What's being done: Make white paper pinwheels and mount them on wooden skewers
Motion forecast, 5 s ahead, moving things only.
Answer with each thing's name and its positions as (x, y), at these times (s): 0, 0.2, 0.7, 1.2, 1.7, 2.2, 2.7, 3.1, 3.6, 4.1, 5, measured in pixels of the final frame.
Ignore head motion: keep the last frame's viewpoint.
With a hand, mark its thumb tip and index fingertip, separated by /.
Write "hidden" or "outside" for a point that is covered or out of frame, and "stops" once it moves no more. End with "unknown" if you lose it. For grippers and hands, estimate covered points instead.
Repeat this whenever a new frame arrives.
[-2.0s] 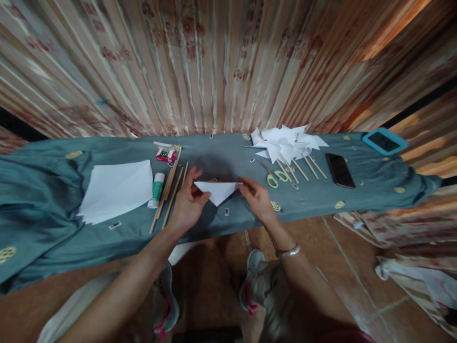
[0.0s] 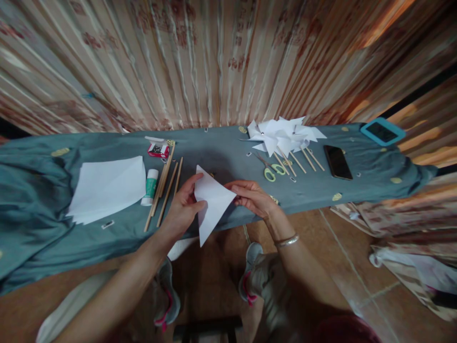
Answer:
creased white paper square: (213, 200) (211, 199) (210, 197) (209, 195) (206, 200) (204, 198) (206, 195) (208, 200) (211, 205) (207, 184) (199, 175)
scissors with pale green handles: (268, 168) (268, 168) (268, 168) (268, 168) (268, 168) (268, 168) (268, 168) (268, 168) (268, 168) (268, 168) (258, 180)
left hand: (209, 204)/(205, 175) (207, 202)/(201, 173) (209, 192)/(199, 174) (208, 190)/(198, 173) (208, 189)/(201, 175) (205, 187)/(195, 168) (204, 186)/(198, 172) (202, 178)/(199, 173) (211, 182)/(223, 188) (187, 178)/(193, 176) (173, 169)/(177, 164)
right hand: (232, 188)/(224, 188) (232, 191)/(225, 189) (232, 189)/(225, 188) (231, 189)/(225, 188) (231, 189)/(226, 186) (225, 193)/(223, 192) (226, 194)/(225, 195) (218, 197)/(221, 199) (225, 193)/(223, 198) (238, 181)/(239, 189) (263, 185)/(262, 178)

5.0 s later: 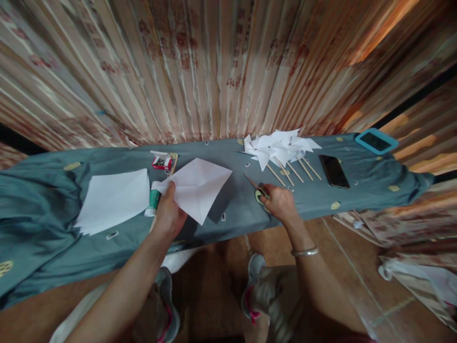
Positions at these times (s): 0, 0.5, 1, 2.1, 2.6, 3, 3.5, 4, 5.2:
creased white paper square: (201, 186) (214, 178) (241, 172) (217, 177) (188, 165) (185, 160) (195, 164) stops
scissors with pale green handles: (257, 190) (264, 182) (289, 174) (235, 179) (224, 193) (211, 217) (211, 216) stops
left hand: (176, 181)/(180, 176) (193, 170)/(196, 169) unknown
right hand: (262, 195)/(261, 188) (260, 186)/(254, 184) (261, 178)/(262, 173) (227, 188)/(231, 182) (221, 199)/(221, 195) (210, 231)/(207, 226) stops

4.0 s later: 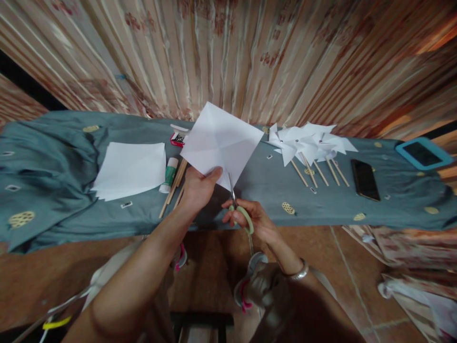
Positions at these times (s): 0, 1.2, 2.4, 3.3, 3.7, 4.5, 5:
creased white paper square: (221, 145) (218, 144) (226, 150) (230, 153) (230, 153) (234, 157) (233, 158)
left hand: (222, 168)/(219, 165) (220, 167)/(218, 167) (227, 173)/(223, 170) (229, 176)/(224, 170) (229, 176)/(224, 169) (234, 180)/(229, 175) (233, 180)/(228, 176)
right hand: (229, 214)/(223, 209) (225, 215)/(223, 210) (226, 214)/(227, 207) (225, 212)/(232, 209) (225, 211)/(230, 202) stops

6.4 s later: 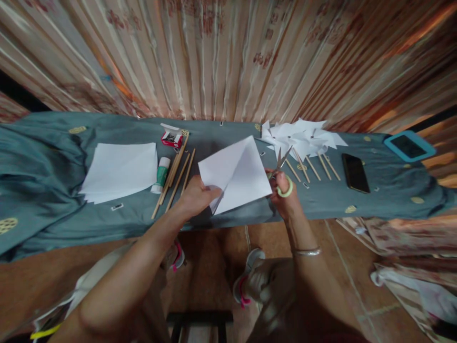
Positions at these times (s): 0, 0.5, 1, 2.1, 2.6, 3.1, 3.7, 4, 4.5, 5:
creased white paper square: (236, 174) (245, 169) (223, 161) (210, 151) (210, 150) (210, 150) (209, 149) (208, 149) (208, 150) (213, 153)
scissors with pale green handles: (278, 171) (278, 172) (258, 176) (235, 201) stops
left hand: (221, 190)/(221, 184) (223, 171)/(228, 173) (213, 164)/(211, 158) (198, 156)/(196, 146) (198, 156)/(197, 145) (198, 156)/(196, 144) (197, 155)/(193, 141) (197, 155)/(192, 141) (197, 156)/(192, 142) (200, 159)/(198, 146)
right hand: (275, 174)/(263, 173) (260, 176)/(262, 173) (250, 179)/(245, 180) (237, 214)/(227, 212) (236, 214)/(226, 211) (234, 214)/(227, 215) stops

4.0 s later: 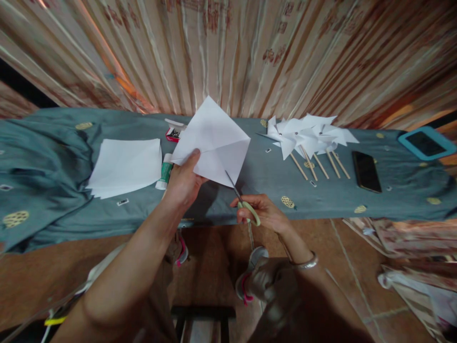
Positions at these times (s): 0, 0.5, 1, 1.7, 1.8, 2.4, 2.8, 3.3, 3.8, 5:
creased white paper square: (213, 145) (213, 145) (218, 148) (222, 152) (222, 152) (223, 155) (225, 156) (227, 158) (227, 158) (207, 143)
scissors with pale green handles: (239, 198) (240, 197) (240, 197) (241, 195) (241, 195) (241, 195) (241, 194) (241, 194) (241, 194) (260, 196)
left hand: (201, 150)/(197, 137) (201, 151)/(196, 137) (205, 154)/(203, 141) (208, 157)/(206, 145) (208, 157)/(205, 145) (211, 160)/(209, 146) (213, 160)/(211, 146) (215, 162)/(212, 149) (216, 163)/(212, 148) (195, 150)/(191, 138)
right hand: (236, 213)/(233, 212) (235, 213)/(233, 211) (235, 212)/(233, 209) (233, 210)/(233, 207) (233, 210)/(233, 207) (233, 209)/(232, 207) (233, 208)/(233, 207) (232, 209)/(232, 207) (232, 208)/(233, 208) (258, 203)/(252, 206)

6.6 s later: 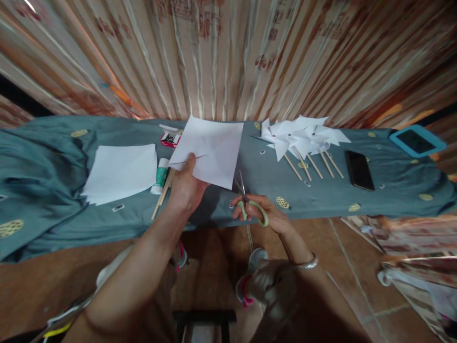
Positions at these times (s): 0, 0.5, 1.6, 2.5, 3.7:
creased white paper square: (209, 151) (210, 148) (215, 152) (213, 151) (220, 158)
left hand: (195, 153)/(195, 143) (196, 150)/(194, 139) (200, 154)/(203, 142) (198, 152)/(197, 141) (213, 160)/(208, 147)
right hand: (244, 207)/(234, 207) (238, 216)/(230, 217) (238, 214)/(232, 219) (234, 216)/(232, 218) (235, 213)/(233, 216)

